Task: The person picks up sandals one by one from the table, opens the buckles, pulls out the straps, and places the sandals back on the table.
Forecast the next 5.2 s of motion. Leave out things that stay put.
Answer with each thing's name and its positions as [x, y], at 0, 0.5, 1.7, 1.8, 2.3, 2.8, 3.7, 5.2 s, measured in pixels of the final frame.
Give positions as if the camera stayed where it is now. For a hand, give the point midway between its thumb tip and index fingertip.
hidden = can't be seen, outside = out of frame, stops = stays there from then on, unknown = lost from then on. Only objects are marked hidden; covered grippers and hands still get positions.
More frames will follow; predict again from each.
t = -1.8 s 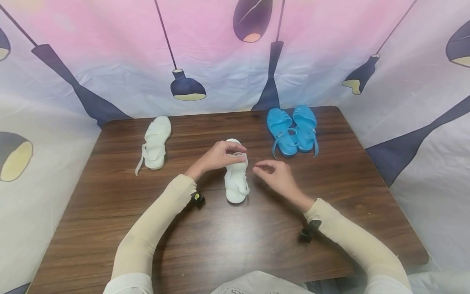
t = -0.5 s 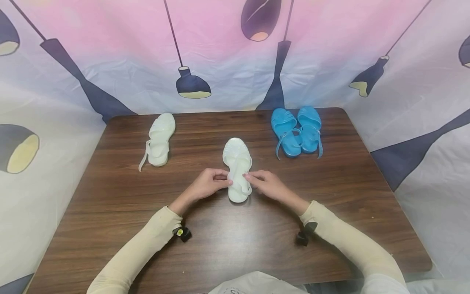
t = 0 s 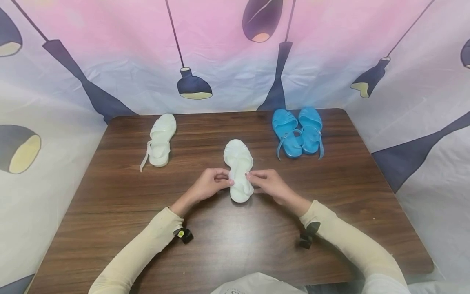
white sandal: [239, 171] [239, 168] [216, 136] [211, 135] [195, 136] [188, 136] stops
white sandal: [162, 140] [162, 140] [162, 140] [162, 140] [162, 140] [162, 140] [160, 140] [158, 131]
left hand: [228, 181] [226, 177] [160, 134] [155, 135] [145, 139] [145, 141] [144, 143] [138, 133]
right hand: [240, 176] [241, 173] [219, 142] [214, 140] [197, 139] [189, 136] [186, 140] [188, 125]

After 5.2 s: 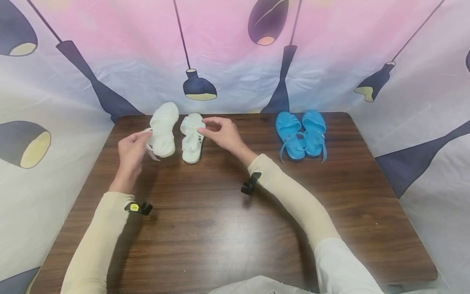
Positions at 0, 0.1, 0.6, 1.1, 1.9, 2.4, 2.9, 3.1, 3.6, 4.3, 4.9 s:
white sandal: [164, 130] [168, 129] [191, 134] [212, 140] [235, 161] [241, 171] stops
left hand: [144, 132] [149, 131] [171, 136] [194, 144] [222, 167] [228, 175] [230, 179] [229, 180] [225, 184] stops
right hand: [193, 126] [190, 126] [188, 135] [208, 145] [235, 169] [240, 177] [243, 178] [244, 174] [230, 173] [229, 181] [228, 182]

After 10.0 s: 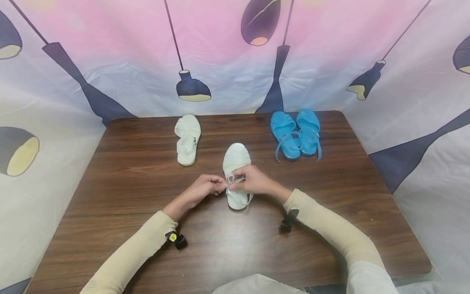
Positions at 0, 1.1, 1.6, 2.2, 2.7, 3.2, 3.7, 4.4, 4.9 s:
left hand: [220, 188] [220, 188] [218, 189] [218, 186] [217, 187] [218, 184] [221, 181] [216, 171] [205, 181]

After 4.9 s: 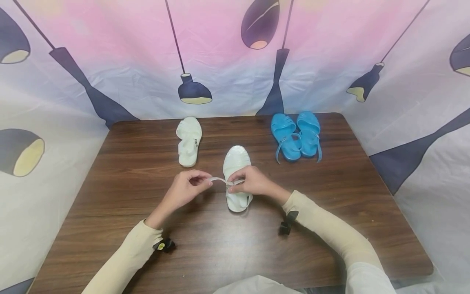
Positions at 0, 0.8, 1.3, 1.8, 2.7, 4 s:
left hand: [206, 181] [217, 182] [226, 182] stops
right hand: [222, 188] [221, 185] [225, 183] stops

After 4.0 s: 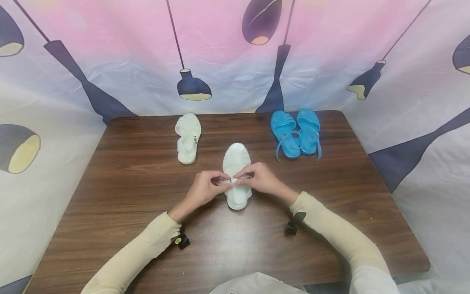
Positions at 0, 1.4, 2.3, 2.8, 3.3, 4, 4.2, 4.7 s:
right hand: [229, 180] [227, 180] [230, 181] [230, 183] [235, 178] [241, 176] stops

